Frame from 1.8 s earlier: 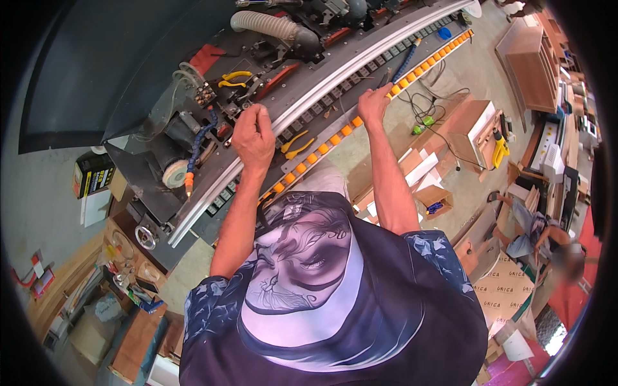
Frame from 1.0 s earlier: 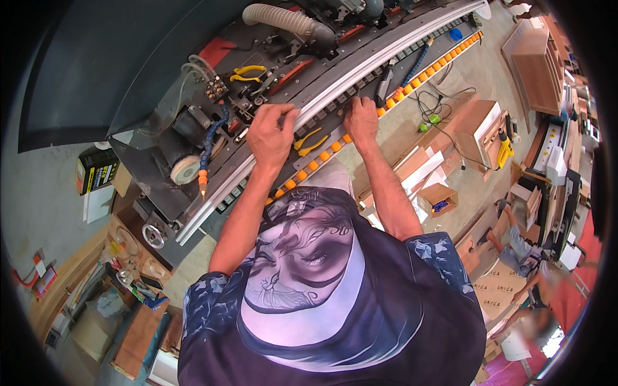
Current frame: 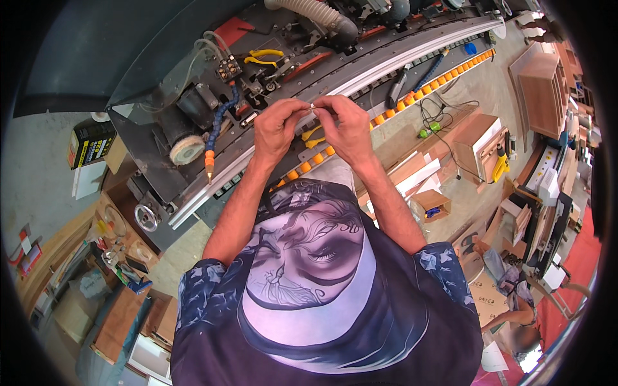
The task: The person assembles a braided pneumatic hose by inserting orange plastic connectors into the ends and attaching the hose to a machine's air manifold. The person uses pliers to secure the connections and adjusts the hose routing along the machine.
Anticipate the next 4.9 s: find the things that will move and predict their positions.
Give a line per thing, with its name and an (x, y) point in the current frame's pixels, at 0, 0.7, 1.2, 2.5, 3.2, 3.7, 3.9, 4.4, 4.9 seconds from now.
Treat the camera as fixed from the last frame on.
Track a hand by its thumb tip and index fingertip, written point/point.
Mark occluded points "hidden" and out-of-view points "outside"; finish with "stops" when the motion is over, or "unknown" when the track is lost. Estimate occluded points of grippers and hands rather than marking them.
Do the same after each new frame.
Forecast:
left hand: (301, 111)/(304, 104) (305, 115)/(308, 108) (306, 115)/(308, 109) (308, 114)/(306, 109) (312, 118)/(311, 113) (305, 109)/(307, 103) stops
right hand: (320, 110)/(320, 105) (323, 114)/(323, 111) (323, 112)/(323, 107) (325, 111)/(323, 107) (319, 116)/(325, 117) (369, 116)/(373, 113) (361, 121)/(364, 119) (358, 114)/(360, 109) (390, 93)/(402, 90)

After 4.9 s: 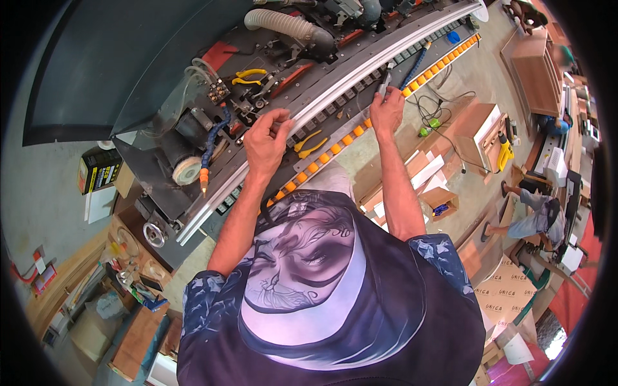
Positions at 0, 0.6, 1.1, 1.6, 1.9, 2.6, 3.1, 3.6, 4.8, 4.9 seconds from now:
black utility knife: (383, 85) (394, 81) (333, 119) (315, 135) (304, 125) (299, 126) (303, 131) (298, 125) (303, 130) (302, 130)
right hand: (377, 95)/(389, 89) (385, 90)/(400, 88) (340, 141)/(339, 130) (322, 151)/(328, 140) (310, 141)/(318, 133) (308, 144)/(317, 139) (306, 144)/(315, 143) stops

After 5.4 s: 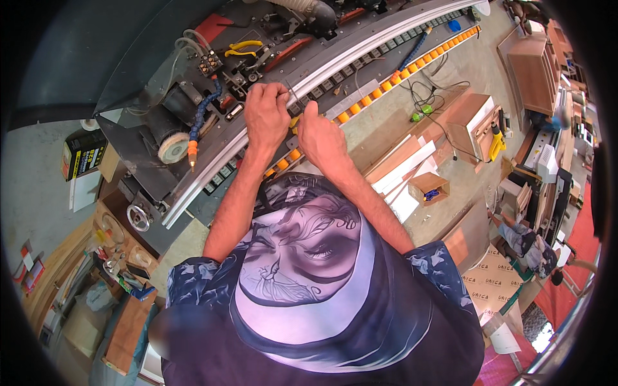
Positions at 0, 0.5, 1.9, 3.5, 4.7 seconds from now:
black utility knife: (297, 101) (325, 71) (389, 55) stops
blue segmented hose with white-taped orange connector: (411, 52) (411, 52) (419, 47) (355, 103) (341, 107)
left hand: (283, 96)/(282, 92) (271, 88)/(266, 86) (269, 89)/(265, 91) (272, 110)/(274, 102) (273, 108)/(262, 73)
right hand: (302, 122)/(313, 119) (324, 89)/(332, 85) (407, 48)/(426, 52) (363, 114)/(366, 102) (354, 117)/(361, 111)

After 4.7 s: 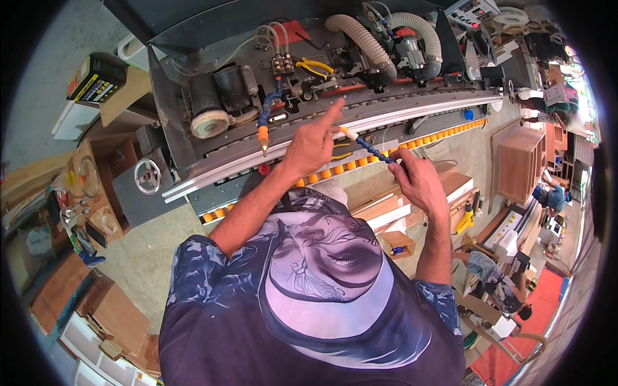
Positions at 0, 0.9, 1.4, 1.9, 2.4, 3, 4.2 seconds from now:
blue segmented hose with white-taped orange connector: (379, 154) (384, 160) (375, 151) (372, 147) (370, 144) (362, 140) (350, 124)
left hand: (328, 132)/(337, 100) (335, 116)/(328, 110) (335, 113)/(321, 103) (326, 104)/(329, 105) (329, 105)/(330, 105) (316, 94)/(321, 98) (304, 95)/(307, 94)
right hand: (392, 166)/(397, 163) (393, 176)/(399, 165) (387, 160)/(388, 160) (387, 157)/(387, 158) (382, 153)/(387, 149) (375, 145)/(377, 144) (355, 135)/(360, 127)

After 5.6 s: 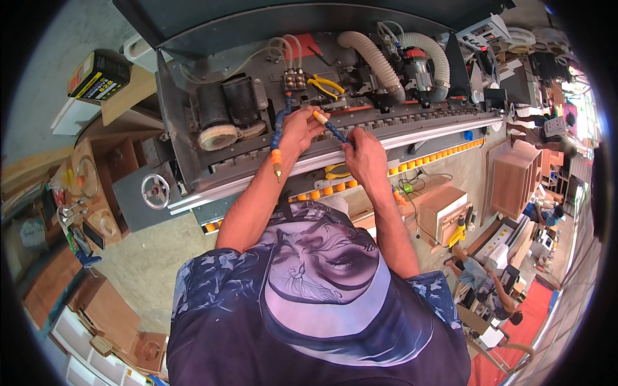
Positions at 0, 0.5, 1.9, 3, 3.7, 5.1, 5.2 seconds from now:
blue segmented hose with white-taped orange connector: (340, 136) (337, 135) (354, 118) (337, 104) (334, 98) (333, 105) (331, 104)
blue segmented hose with orange and brass nozzle: (277, 134) (276, 136) (243, 50) (288, 94) (293, 95) (300, 92) (296, 90)
air manifold block with clear tubes: (295, 80) (295, 80) (297, 68) stops
left hand: (308, 108)/(318, 109) (277, 136)/(281, 130) (302, 53)/(295, 57) (312, 69)/(302, 62) (309, 62)/(302, 61) stops
right hand: (347, 145)/(353, 140) (344, 143)/(350, 137) (361, 135)/(366, 127) (341, 115)/(348, 110) (341, 112)/(347, 107) (330, 110)/(343, 111) (330, 110)/(343, 113)

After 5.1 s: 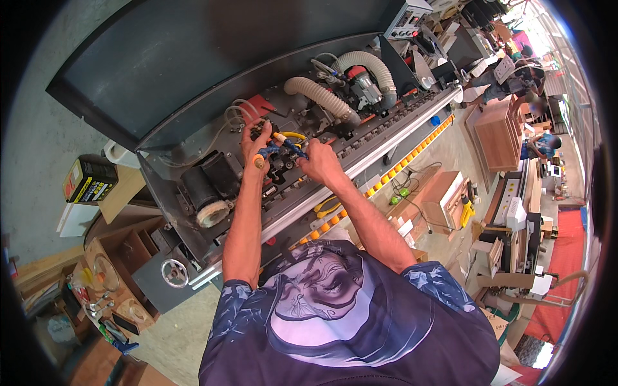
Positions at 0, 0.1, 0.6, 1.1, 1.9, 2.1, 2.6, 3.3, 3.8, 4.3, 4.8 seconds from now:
blue segmented hose with white-taped orange connector: (299, 152) (298, 152) (298, 149) (299, 143) (298, 142) (297, 141) (299, 143) (293, 143) (288, 144) (292, 143) (296, 147)
blue segmented hose with orange and brass nozzle: (267, 152) (263, 152) (271, 144) (269, 139) (260, 138) (259, 138) (254, 138) (242, 140) (249, 132) (246, 129) (263, 132)
right hand: (298, 158)/(310, 153) (298, 158)/(311, 155) (298, 153)/(309, 150) (302, 150)/(310, 146) (305, 146)/(307, 139) (303, 148)/(307, 141) (300, 150)/(312, 143) (298, 153)/(307, 150) (294, 157)/(301, 154) (301, 153)/(305, 151) (300, 158)/(311, 151)

